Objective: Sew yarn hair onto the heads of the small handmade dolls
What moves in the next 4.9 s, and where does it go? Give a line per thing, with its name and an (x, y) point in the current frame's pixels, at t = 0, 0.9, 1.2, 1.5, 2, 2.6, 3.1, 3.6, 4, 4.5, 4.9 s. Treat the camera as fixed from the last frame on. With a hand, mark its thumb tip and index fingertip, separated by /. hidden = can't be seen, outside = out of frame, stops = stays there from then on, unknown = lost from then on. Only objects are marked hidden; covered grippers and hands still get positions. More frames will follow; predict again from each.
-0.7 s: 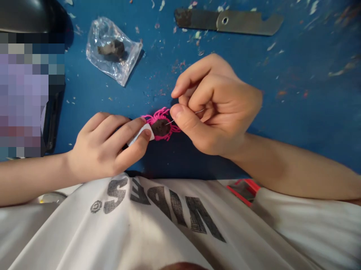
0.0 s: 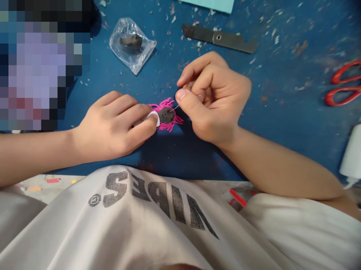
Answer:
left hand: (147, 130)/(154, 124) (147, 131)/(153, 126) (147, 130)/(152, 127) (144, 130)/(154, 128) (145, 128)/(153, 130) (145, 128)/(152, 132) (147, 128)/(152, 129) (151, 129)/(151, 125) (148, 128)/(151, 127) stops

